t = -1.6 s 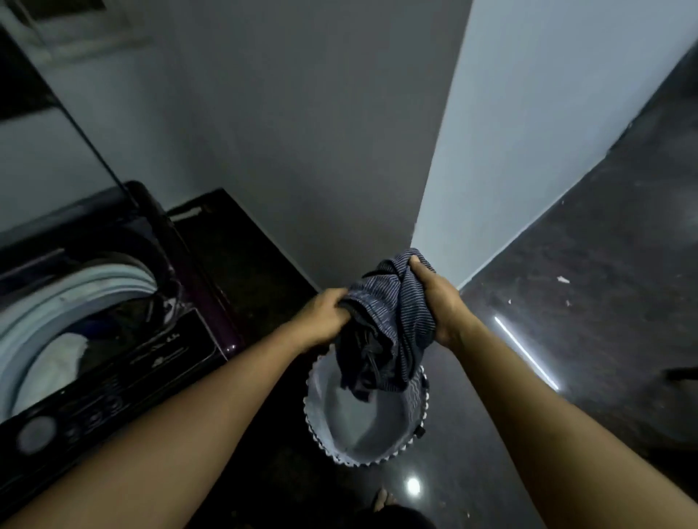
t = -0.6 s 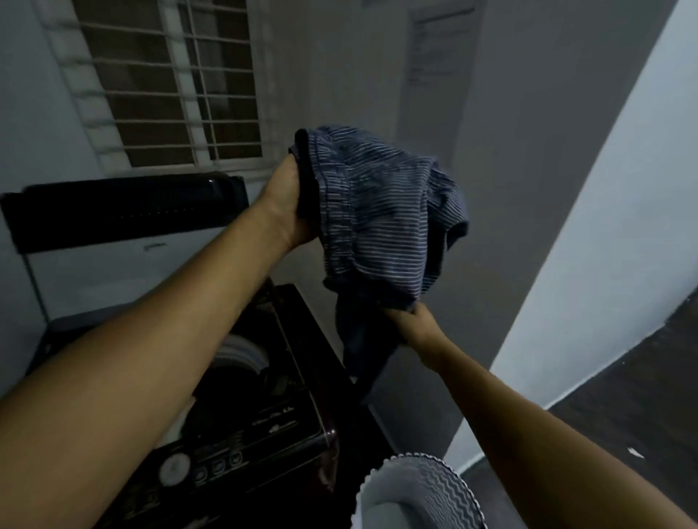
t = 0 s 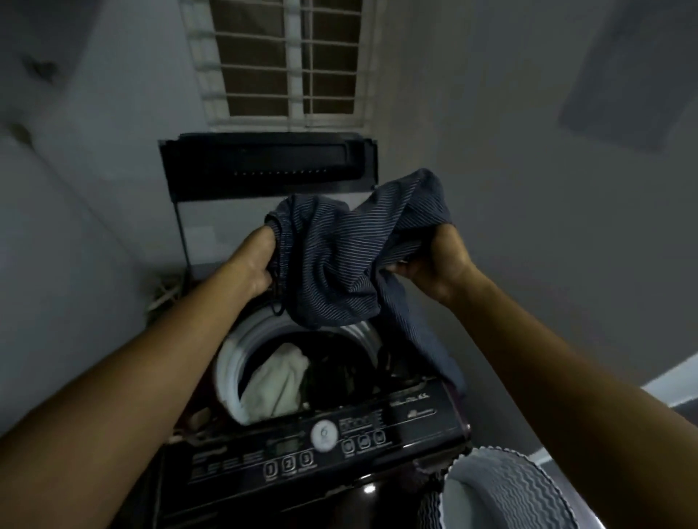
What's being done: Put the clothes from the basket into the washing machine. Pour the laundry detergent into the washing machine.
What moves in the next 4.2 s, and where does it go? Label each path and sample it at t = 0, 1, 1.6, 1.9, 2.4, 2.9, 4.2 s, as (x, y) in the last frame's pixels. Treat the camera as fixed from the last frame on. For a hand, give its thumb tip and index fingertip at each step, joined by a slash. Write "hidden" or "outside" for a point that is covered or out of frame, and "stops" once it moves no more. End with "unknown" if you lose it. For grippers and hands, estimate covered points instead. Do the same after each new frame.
blue striped trousers: (354, 256) (307, 343) (302, 341) (299, 348) (302, 358) (300, 354) (313, 379)
left hand: (298, 221)/(311, 232) (299, 361)/(296, 343) (290, 349)/(279, 324) (303, 381)/(284, 336) (305, 378)/(276, 353) (300, 375)/(277, 346) (180, 505)/(118, 471)
right hand: (417, 213)/(390, 214) (369, 366)/(368, 358) (331, 305)/(333, 304) (312, 344)/(310, 319) (317, 388)/(318, 354) (313, 384)/(321, 348) (286, 409)/(267, 360)

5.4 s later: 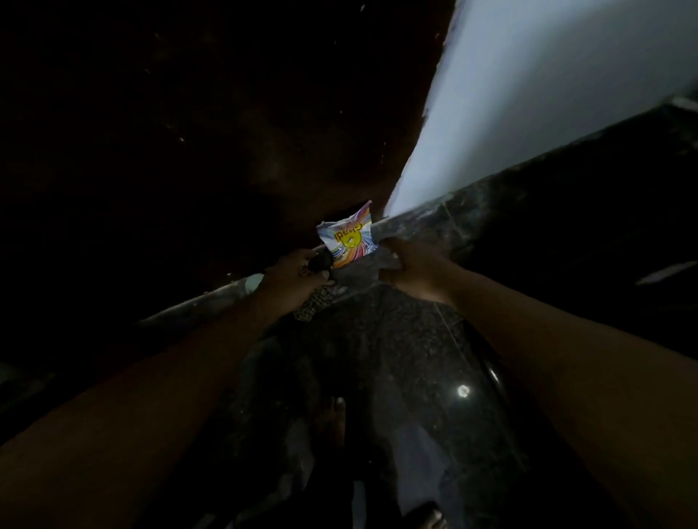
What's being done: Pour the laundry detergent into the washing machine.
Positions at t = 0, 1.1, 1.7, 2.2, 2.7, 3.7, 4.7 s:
colourful Ghadi detergent packet: (349, 238) (344, 249) (416, 321) hidden hidden hidden hidden
left hand: (326, 276)/(318, 260) (326, 266)/(318, 241) (404, 308)/(397, 287) unknown
right hand: (379, 274)/(378, 242) (358, 235)/(359, 231) (428, 299)/(421, 296) unknown

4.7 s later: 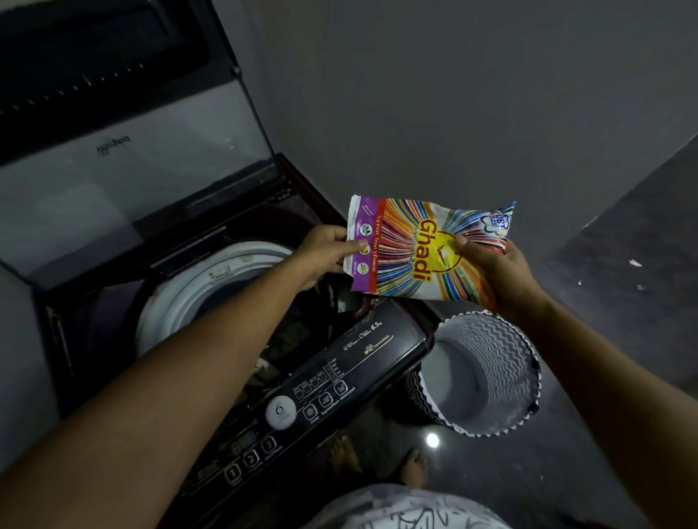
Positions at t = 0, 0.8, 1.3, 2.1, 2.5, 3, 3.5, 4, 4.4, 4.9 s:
colourful Ghadi detergent packet: (428, 250) (424, 251) (425, 247) (421, 241) stops
right hand: (455, 242)/(457, 234) (455, 241)/(458, 231) (457, 235)/(462, 223) (454, 225)/(460, 213) (453, 224)/(458, 212) (451, 221)/(456, 209) (455, 221)/(456, 210) stops

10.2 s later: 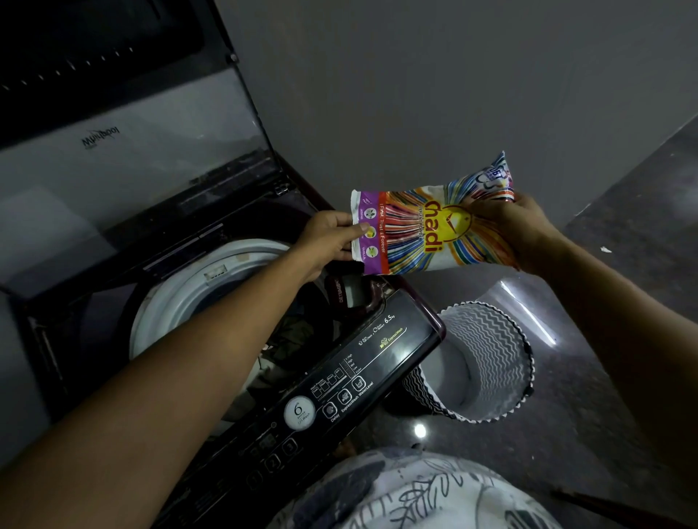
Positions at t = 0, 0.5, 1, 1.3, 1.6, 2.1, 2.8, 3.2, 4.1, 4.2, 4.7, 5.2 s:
colourful Ghadi detergent packet: (432, 227) (431, 227) (431, 225) (429, 224) (430, 225) (429, 225) (426, 225) (425, 224) (439, 228) (442, 229) (431, 199) (424, 179)
left hand: (368, 227)/(369, 225) (368, 227)/(368, 225) (368, 227)/(369, 225) (367, 226)/(368, 224) (367, 226)/(367, 224) (367, 228)/(367, 226) (364, 229)/(364, 227) (363, 229)/(364, 227) (382, 209)/(381, 208) (390, 204)/(389, 203) (439, 143)/(433, 147) (460, 96)/(448, 94)
right hand: (467, 204)/(467, 199) (464, 203)/(462, 198) (463, 200)/(464, 196) (462, 199)/(462, 195) (461, 200)/(463, 196) (461, 200)/(461, 195) (457, 199)/(456, 194) (455, 200)/(454, 194) (472, 216)/(462, 217) (472, 219)/(456, 222) (456, 206)/(431, 211) (446, 138)/(428, 134)

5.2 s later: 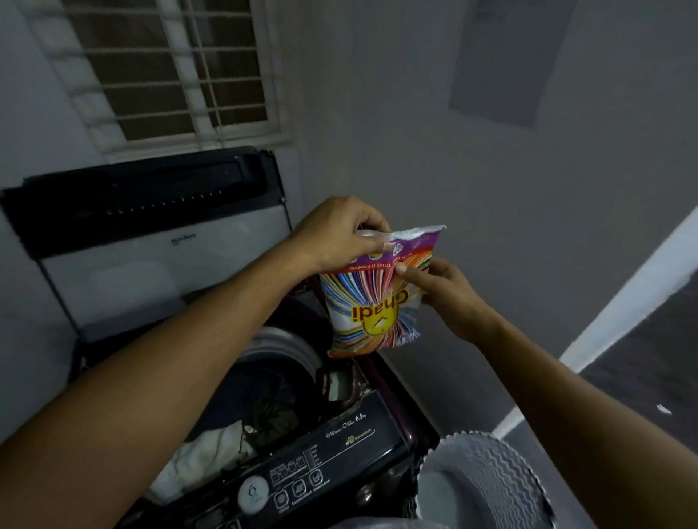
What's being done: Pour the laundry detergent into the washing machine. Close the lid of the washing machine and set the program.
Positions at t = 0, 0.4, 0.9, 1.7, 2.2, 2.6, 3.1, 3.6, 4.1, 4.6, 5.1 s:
colourful Ghadi detergent packet: (378, 292) (385, 288) (280, 421) hidden outside outside outside outside outside stops
left hand: (394, 242)/(389, 240) (348, 247)/(335, 219) (187, 488)/(194, 462) unknown
right hand: (398, 266)/(393, 262) (400, 243)/(385, 253) (291, 342)/(273, 357) outside outside outside outside outside outside outside outside

